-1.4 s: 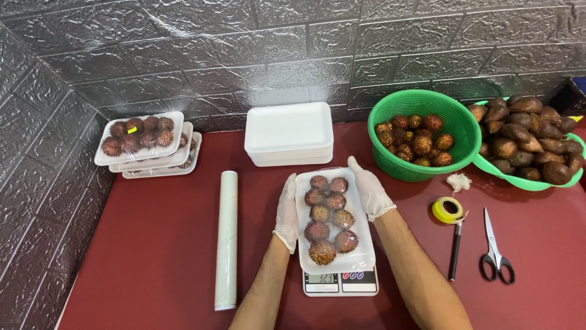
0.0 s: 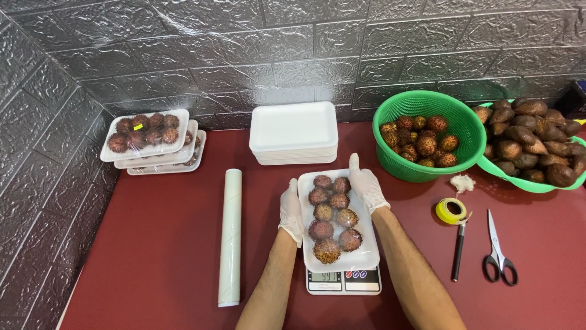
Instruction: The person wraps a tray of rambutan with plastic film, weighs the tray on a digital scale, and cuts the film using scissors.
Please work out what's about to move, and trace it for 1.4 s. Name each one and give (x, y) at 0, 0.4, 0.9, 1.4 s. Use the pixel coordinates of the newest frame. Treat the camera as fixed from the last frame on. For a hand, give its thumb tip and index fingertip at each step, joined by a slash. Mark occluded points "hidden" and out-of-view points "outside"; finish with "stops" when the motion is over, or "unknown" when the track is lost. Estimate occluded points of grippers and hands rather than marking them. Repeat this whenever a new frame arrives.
left hand: (299, 180)/(306, 185) (303, 175)/(309, 173) (298, 178)/(305, 175) (303, 169)/(316, 168)
right hand: (352, 153)/(353, 180) (358, 156)/(362, 163) (346, 155)/(343, 169) (346, 155)/(340, 168)

